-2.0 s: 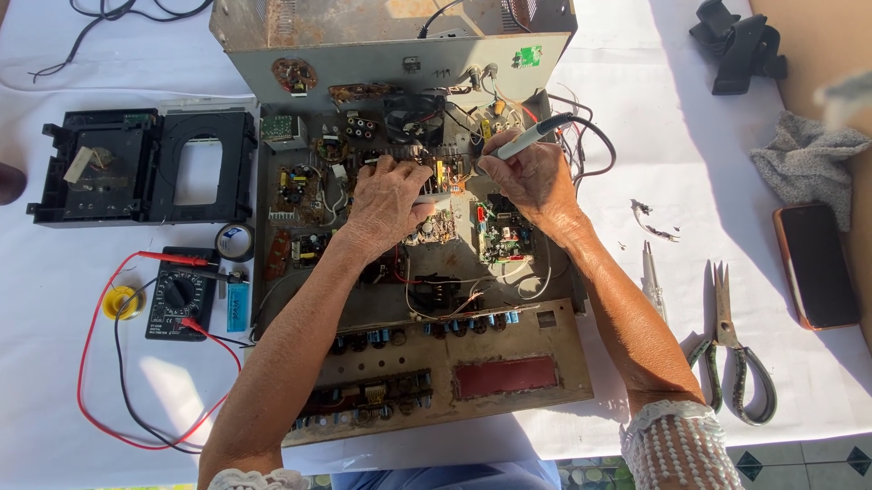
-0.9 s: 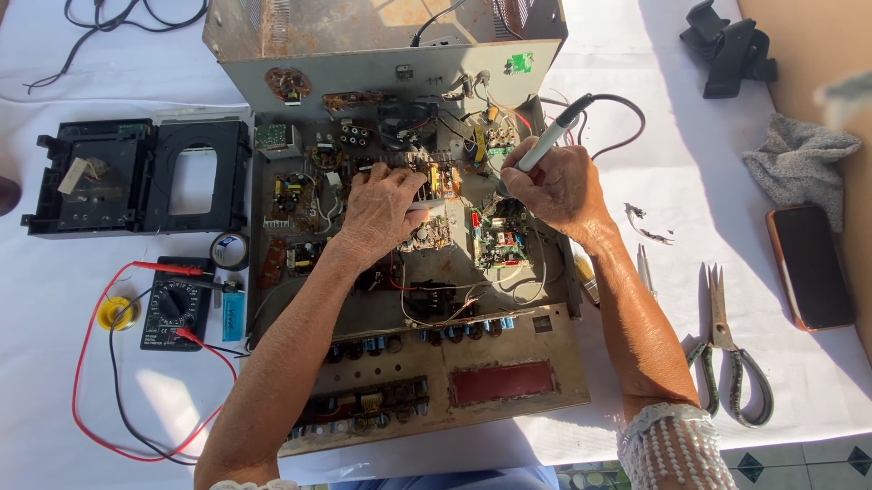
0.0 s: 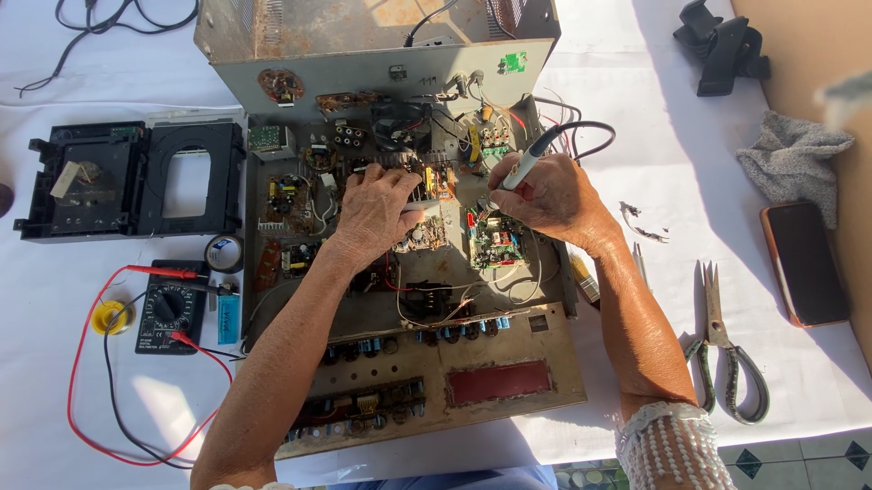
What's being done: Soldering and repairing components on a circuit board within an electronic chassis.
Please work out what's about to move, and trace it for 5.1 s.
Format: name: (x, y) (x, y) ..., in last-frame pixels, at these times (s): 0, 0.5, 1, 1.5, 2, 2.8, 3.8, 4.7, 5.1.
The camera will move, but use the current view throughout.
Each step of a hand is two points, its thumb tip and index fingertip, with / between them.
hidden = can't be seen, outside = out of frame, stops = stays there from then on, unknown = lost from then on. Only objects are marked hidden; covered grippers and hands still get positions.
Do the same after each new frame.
white and grey soldering iron: (523, 166) (528, 182) (531, 183) (533, 184) (528, 182) (518, 177) stops

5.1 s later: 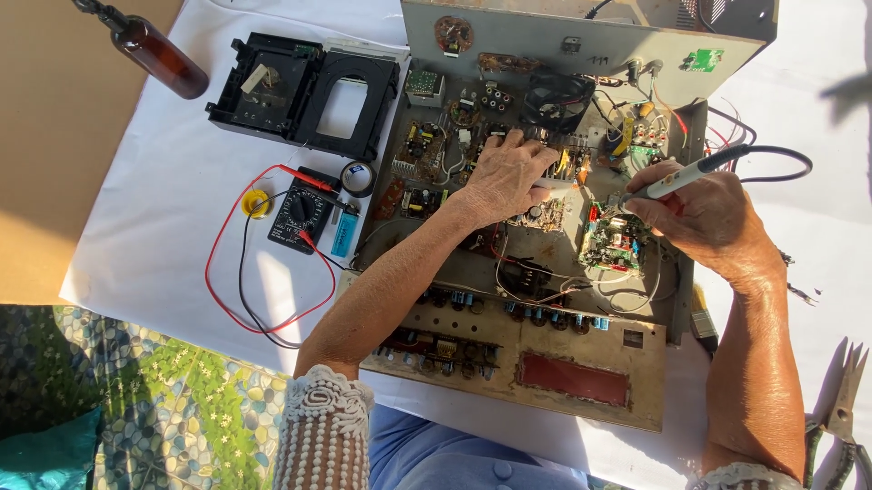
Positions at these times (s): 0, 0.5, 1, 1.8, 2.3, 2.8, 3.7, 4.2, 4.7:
white and grey soldering iron: (674, 180) (675, 180) (678, 177) (678, 174) (680, 170) (665, 173) (673, 172) (652, 183) (665, 183)
right hand: (633, 203)/(631, 201) (632, 202)/(632, 202) (635, 198)/(637, 196) (636, 196)/(640, 190) (637, 186)/(643, 184) (627, 188)/(635, 185) (634, 187)/(639, 185) (619, 200)/(632, 201) (627, 197)/(626, 195)

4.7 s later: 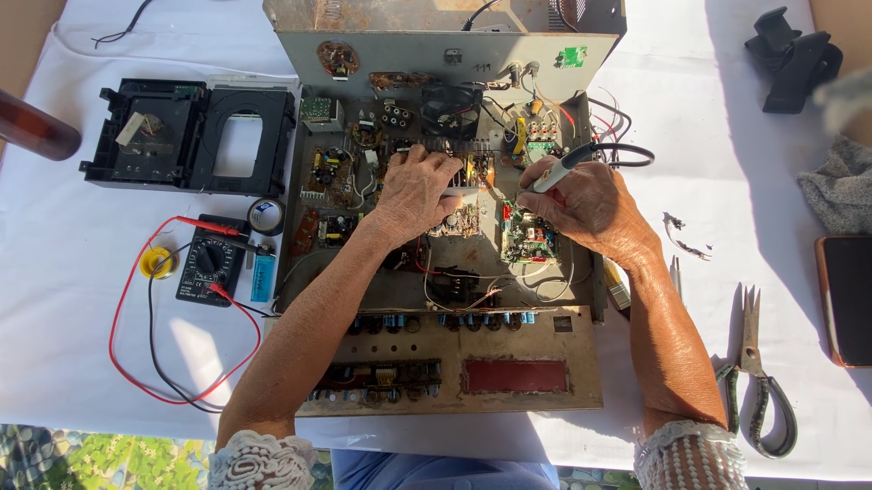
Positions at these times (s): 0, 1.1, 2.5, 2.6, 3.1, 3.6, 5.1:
left hand: (455, 199)/(458, 165) (455, 197)/(460, 163) (461, 207)/(467, 152) (472, 213)/(480, 170) (507, 250)/(499, 221) (504, 256)/(498, 227) (501, 254)/(500, 225)

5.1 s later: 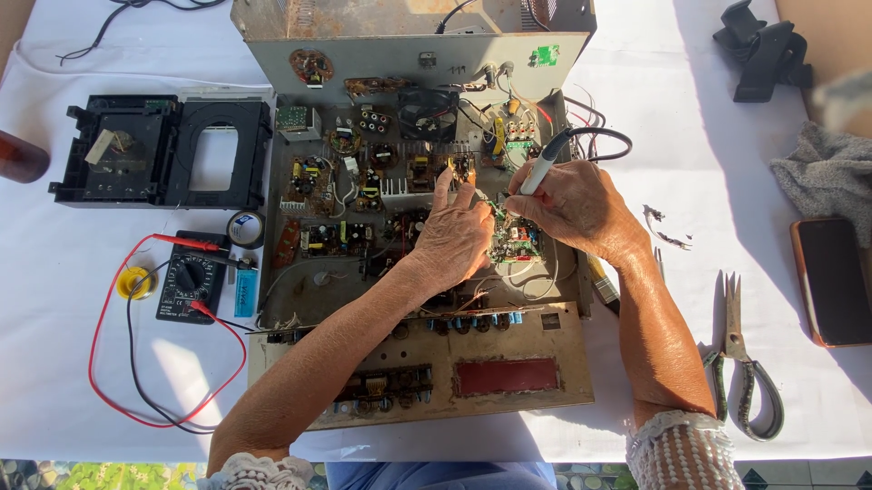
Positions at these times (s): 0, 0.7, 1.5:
white and grey soldering iron: (537, 176) (540, 180) (526, 200)
right hand: (501, 200)/(515, 198) (506, 206)/(514, 204) (504, 229)/(502, 214)

